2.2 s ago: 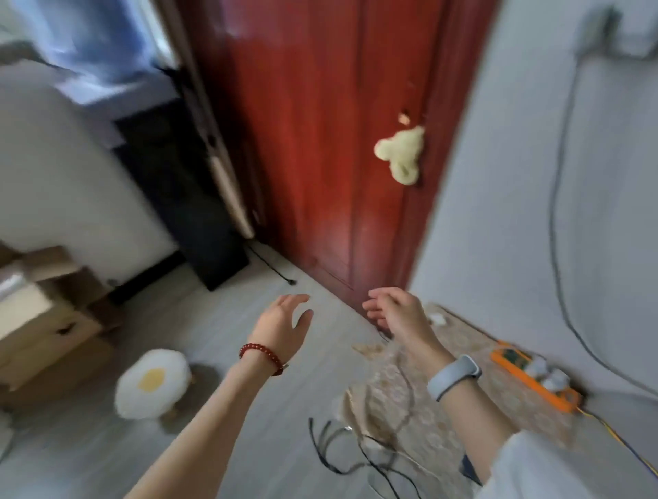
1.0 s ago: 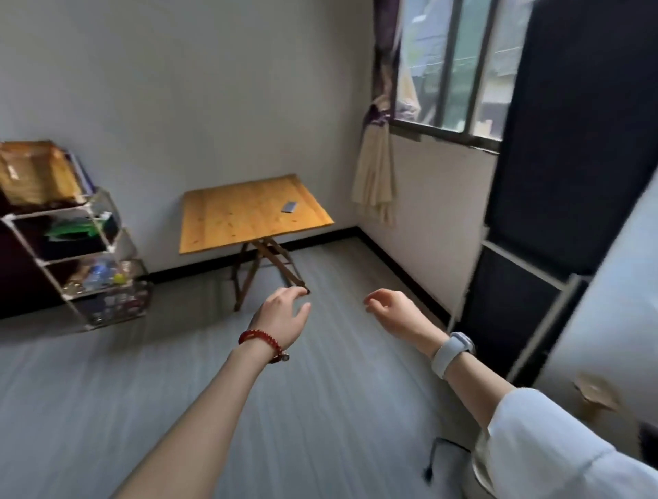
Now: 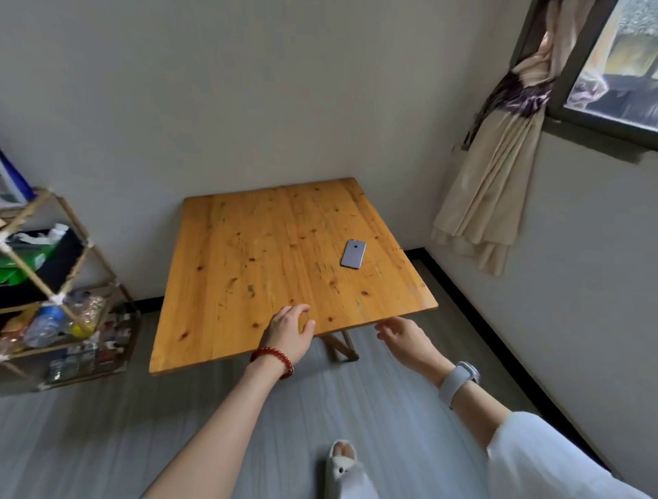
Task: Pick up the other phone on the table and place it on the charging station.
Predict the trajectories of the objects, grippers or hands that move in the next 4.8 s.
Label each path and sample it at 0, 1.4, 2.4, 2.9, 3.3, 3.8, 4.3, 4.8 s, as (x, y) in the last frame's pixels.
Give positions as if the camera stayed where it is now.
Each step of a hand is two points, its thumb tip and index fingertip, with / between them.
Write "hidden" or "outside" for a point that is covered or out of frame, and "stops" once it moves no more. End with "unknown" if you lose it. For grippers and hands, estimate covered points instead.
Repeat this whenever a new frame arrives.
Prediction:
silver iPhone: (354, 254) (348, 255) outside hidden hidden hidden hidden hidden
left hand: (311, 318)/(308, 307) (300, 271)/(291, 253) (648, 460)/(650, 437) unknown
right hand: (383, 325)/(374, 328) (346, 260)/(357, 262) outside unknown

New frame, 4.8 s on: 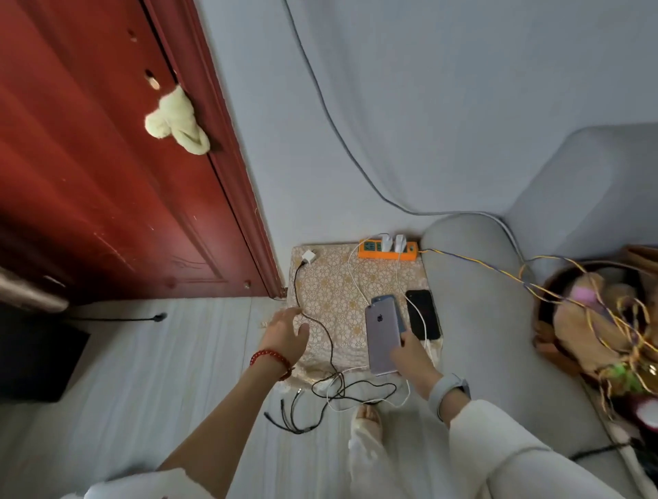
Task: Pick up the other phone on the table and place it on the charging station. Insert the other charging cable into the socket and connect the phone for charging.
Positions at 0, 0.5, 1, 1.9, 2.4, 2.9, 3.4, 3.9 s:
silver iPhone: (383, 335) (355, 310) (353, 319) stops
white charger plug: (308, 256) (308, 256) (308, 256) (353, 255) (378, 254) (376, 242) stops
black braided charging cable: (332, 355) (332, 355) (305, 353) (323, 291) (337, 288) (348, 285) (349, 290) (328, 271)
left hand: (305, 325)/(300, 312) (310, 311)/(298, 308) (305, 305)/(292, 307) (310, 264)/(311, 259) (327, 261)/(330, 261) (342, 258)/(343, 257) (344, 260)/(345, 259) (327, 246)/(327, 247)
right hand: (393, 352)/(390, 346) (366, 322)/(365, 315) (359, 319)/(367, 326) (336, 237)/(338, 239) (378, 242)/(377, 243) (384, 231)/(379, 231) (384, 236)/(382, 234) (377, 234)/(375, 234)

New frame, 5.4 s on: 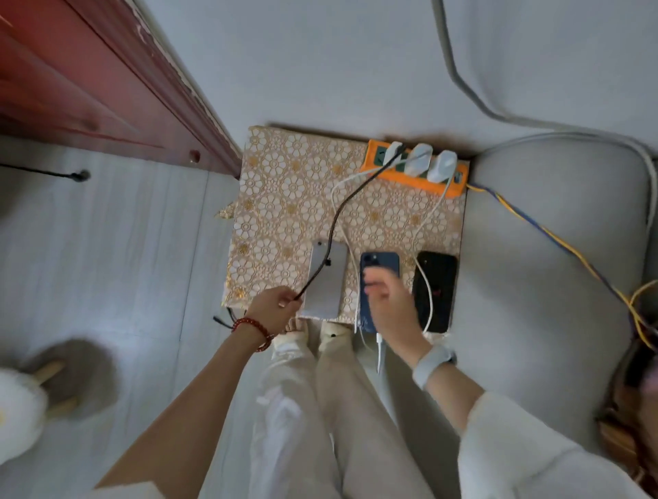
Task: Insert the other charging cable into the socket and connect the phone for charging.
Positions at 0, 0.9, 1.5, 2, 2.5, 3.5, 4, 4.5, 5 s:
black braided charging cable: (311, 280) (283, 334) (178, 293) (168, 352) (163, 384) (238, 377) (206, 377) (192, 355) (176, 333)
left hand: (298, 303)/(298, 303) (269, 385)/(279, 389) (125, 331)/(135, 320) (199, 370)/(203, 387) (177, 375)/(138, 337) (231, 385)/(241, 381) (193, 388)/(204, 380) (262, 384)/(265, 357) (270, 346)/(277, 342)
right hand: (374, 286)/(362, 272) (293, 266)/(266, 265) (293, 407)/(288, 433) (253, 377)/(235, 373) (308, 391)/(313, 429) (321, 382)/(325, 379) (390, 335)/(386, 323) (340, 343)/(329, 344) (310, 374)/(297, 368)

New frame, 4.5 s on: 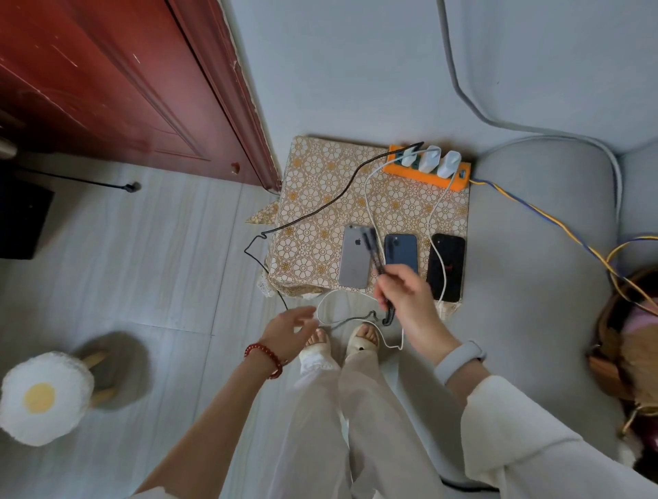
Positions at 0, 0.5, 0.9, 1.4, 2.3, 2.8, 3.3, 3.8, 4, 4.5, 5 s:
silver iPhone: (356, 256) (356, 256) (356, 256) (356, 256) (358, 252) (355, 245) (358, 244) (360, 243) (359, 242) (361, 246) (356, 259)
black braided charging cable: (272, 283) (265, 262) (264, 257) (270, 243) (278, 229) stops
left hand: (317, 318)/(315, 304) (331, 274)/(338, 269) (337, 278)/(336, 282) (316, 301)/(306, 292) (339, 265)/(342, 257) (347, 252)/(349, 256) (351, 250)/(354, 252) (354, 248)/(357, 249) (353, 247)/(356, 248) (355, 257)/(356, 258) (347, 270)/(341, 259)
right hand: (381, 277)/(374, 274) (359, 297)/(350, 293) (340, 308)/(340, 309) (357, 325)/(354, 331) (370, 276)/(367, 283) (378, 279)/(369, 284) (355, 284)/(350, 293) (358, 282)/(353, 291) (358, 280)/(353, 288) (354, 286)/(351, 298) (376, 298)/(369, 296)

